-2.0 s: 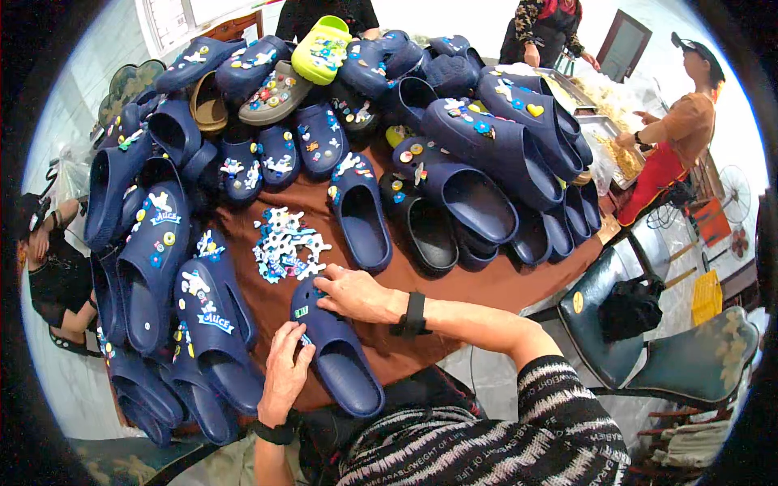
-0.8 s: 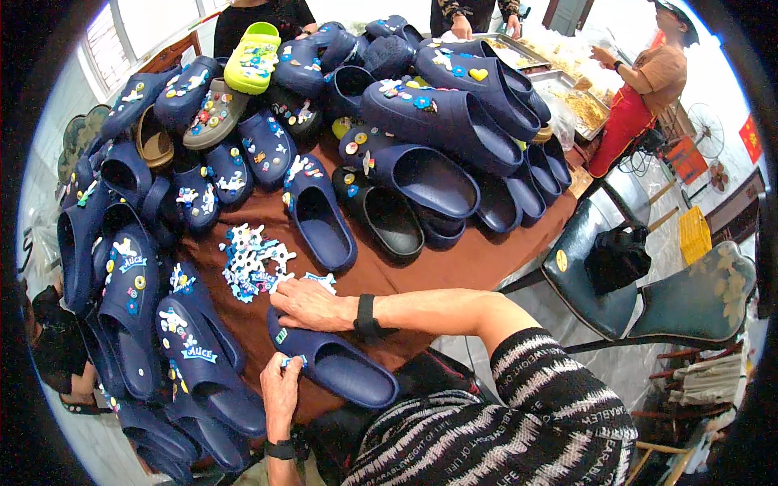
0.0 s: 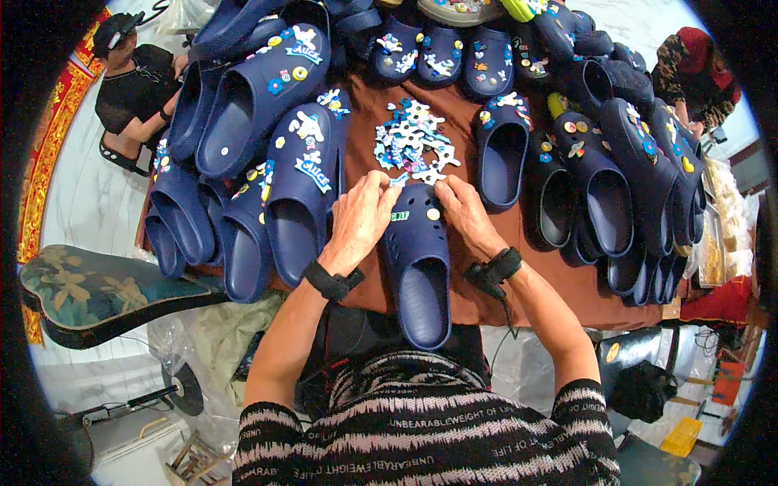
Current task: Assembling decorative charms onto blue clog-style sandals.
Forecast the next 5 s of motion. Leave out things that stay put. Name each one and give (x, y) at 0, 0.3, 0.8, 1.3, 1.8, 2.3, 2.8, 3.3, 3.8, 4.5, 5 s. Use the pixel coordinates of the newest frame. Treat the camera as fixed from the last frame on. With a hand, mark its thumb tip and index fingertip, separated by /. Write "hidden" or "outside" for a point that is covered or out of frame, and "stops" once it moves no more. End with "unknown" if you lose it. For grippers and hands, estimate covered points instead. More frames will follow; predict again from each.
white cartoon puppy charm: (445, 156) (445, 156) (445, 156) (445, 156) (443, 153) (454, 148) (446, 198) (430, 203) (434, 207) stops
left hand: (396, 189)/(385, 185) (416, 252)/(400, 211) (411, 268)/(413, 227) (428, 269)/(416, 224) stops
right hand: (437, 188)/(441, 195) (438, 207)/(439, 206) (444, 232)/(431, 220) (453, 153)/(456, 144) (453, 154)/(458, 150) (452, 149)/(459, 146) (450, 202)/(446, 191) (448, 213)/(442, 207) (462, 206)/(451, 200) (451, 167)/(444, 165) (456, 166)/(450, 160)

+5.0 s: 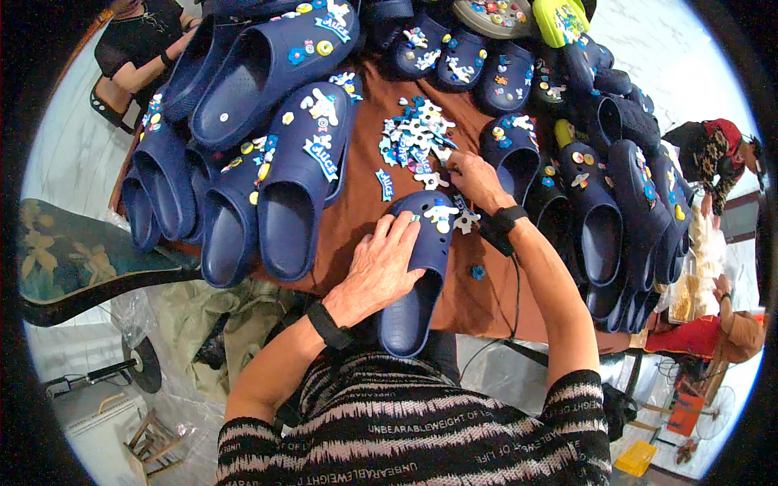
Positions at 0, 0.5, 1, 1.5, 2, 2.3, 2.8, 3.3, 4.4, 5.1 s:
blue flower charm: (477, 272) (477, 272) (477, 272) (477, 272) (477, 272) (477, 272) (477, 272) hidden (442, 238) (435, 242)
right hand: (455, 174)/(450, 166) (424, 198)/(424, 195) (423, 205)/(429, 200) (424, 201)/(424, 197) (423, 208)/(424, 187) (421, 201)/(418, 188) (424, 204)/(432, 187) (474, 270)/(479, 256) (445, 248)/(451, 237) (444, 258)/(439, 245)

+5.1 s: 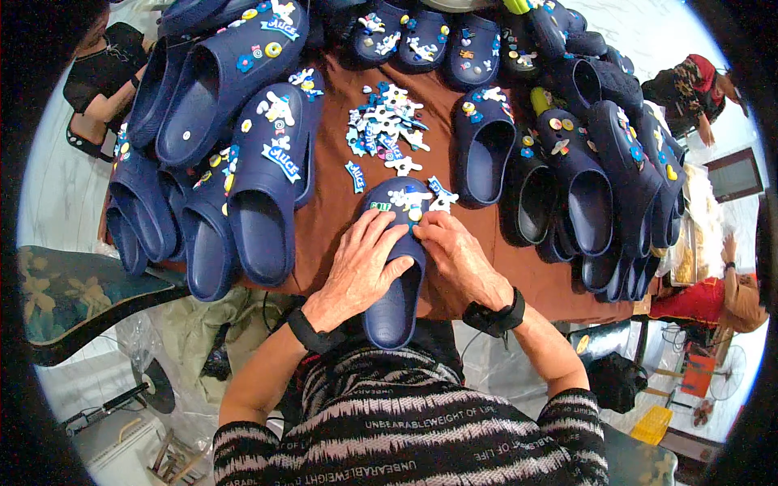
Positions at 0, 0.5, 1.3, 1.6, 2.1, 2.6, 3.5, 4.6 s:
right hand: (425, 243)/(418, 230) (430, 238)/(423, 226) (433, 142)/(433, 143) (423, 113)/(425, 112) (426, 165)/(431, 163) (430, 244)/(433, 234) (435, 257)/(425, 239) (440, 174)/(432, 170)

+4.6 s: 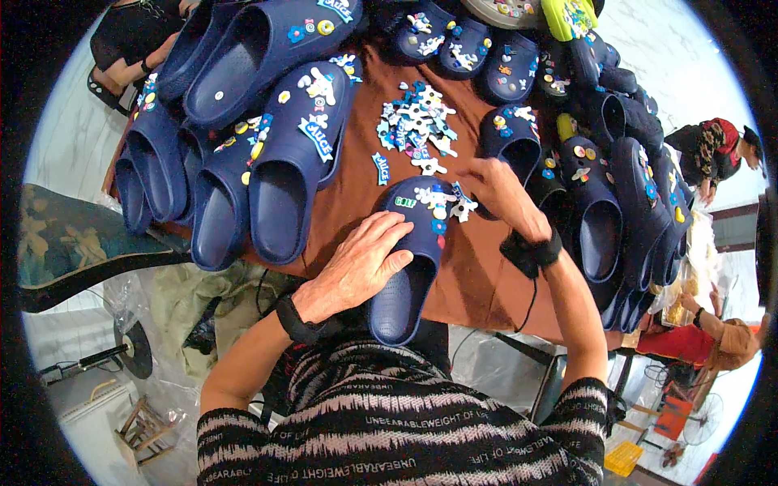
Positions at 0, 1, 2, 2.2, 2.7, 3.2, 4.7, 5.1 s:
navy blue clog sandal: (407, 260) (410, 260) (403, 266) (404, 266) (408, 269) (422, 281) (400, 273) (394, 264)
white cartoon puppy charm: (434, 197) (437, 198) hidden hidden hidden hidden (429, 214) (432, 207)
blue flower charm: (438, 226) (441, 227) hidden hidden hidden hidden (434, 244) (433, 237)
small red charm: (440, 242) (444, 242) hidden hidden hidden hidden (435, 260) (431, 253)
pink and green round charm: hidden (424, 141) (390, 206) hidden hidden hidden hidden (387, 219)
left hand: (411, 259)/(406, 227) (396, 251)/(393, 229) (372, 227)/(371, 209) (376, 235)/(374, 218) (398, 258)/(383, 222) (401, 252)/(393, 226) (400, 272)/(389, 231) (400, 261)/(379, 207)
right hand: (465, 181)/(458, 176) (426, 146)/(426, 144) (397, 211)/(394, 204) (397, 218)/(393, 214) (406, 227)/(403, 222) (417, 250)/(415, 242) (421, 162)/(414, 150) (430, 158)/(425, 148)

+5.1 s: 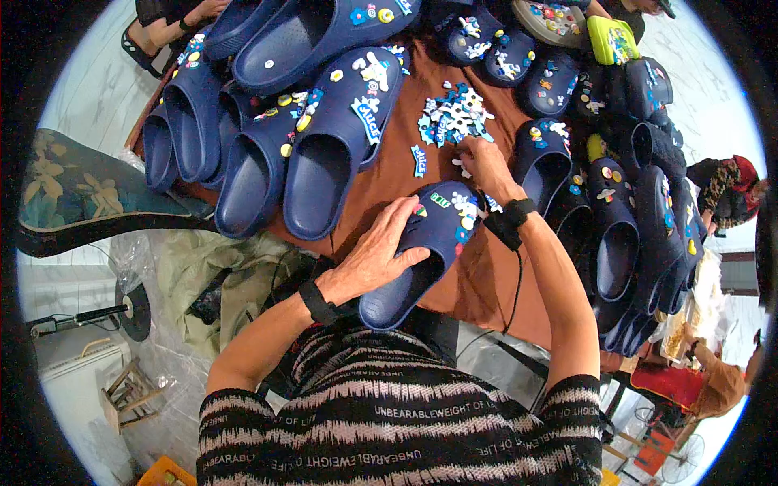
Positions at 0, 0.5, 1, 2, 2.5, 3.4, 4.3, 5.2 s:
left hand: (428, 254)/(413, 198) (418, 249)/(400, 199) (422, 250)/(405, 197) (420, 249)/(403, 201) (419, 250)/(403, 207) (425, 255)/(413, 214) (425, 256)/(424, 216) (415, 250)/(421, 216)
right hand: (464, 158)/(460, 148) (423, 217)/(413, 210) (427, 224)/(416, 217) (424, 217)/(417, 213) (420, 219)/(417, 213) (443, 240)/(424, 229) (456, 152)/(437, 135) (475, 173)/(463, 168)

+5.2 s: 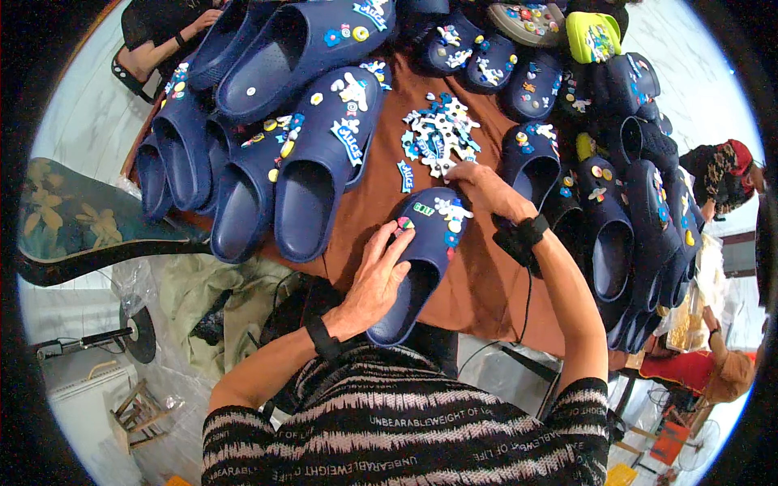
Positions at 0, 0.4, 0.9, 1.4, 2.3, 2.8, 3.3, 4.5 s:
small gray-white charm: hidden hidden hidden (435, 150) (407, 232) (407, 237) hidden (409, 233)
left hand: (404, 265)/(408, 231) (414, 262)/(412, 228) (411, 265)/(390, 217) (411, 264)/(399, 222) (402, 255)/(394, 219) (407, 261)/(396, 235) (403, 258)/(397, 241) (400, 255)/(410, 219)
right hand: (462, 183)/(449, 179) (439, 125)/(427, 122) (423, 113)/(410, 109) (431, 151)/(434, 155) (412, 230)/(406, 225) (417, 241)/(413, 231) (418, 262)/(410, 237) (447, 273)/(446, 246)

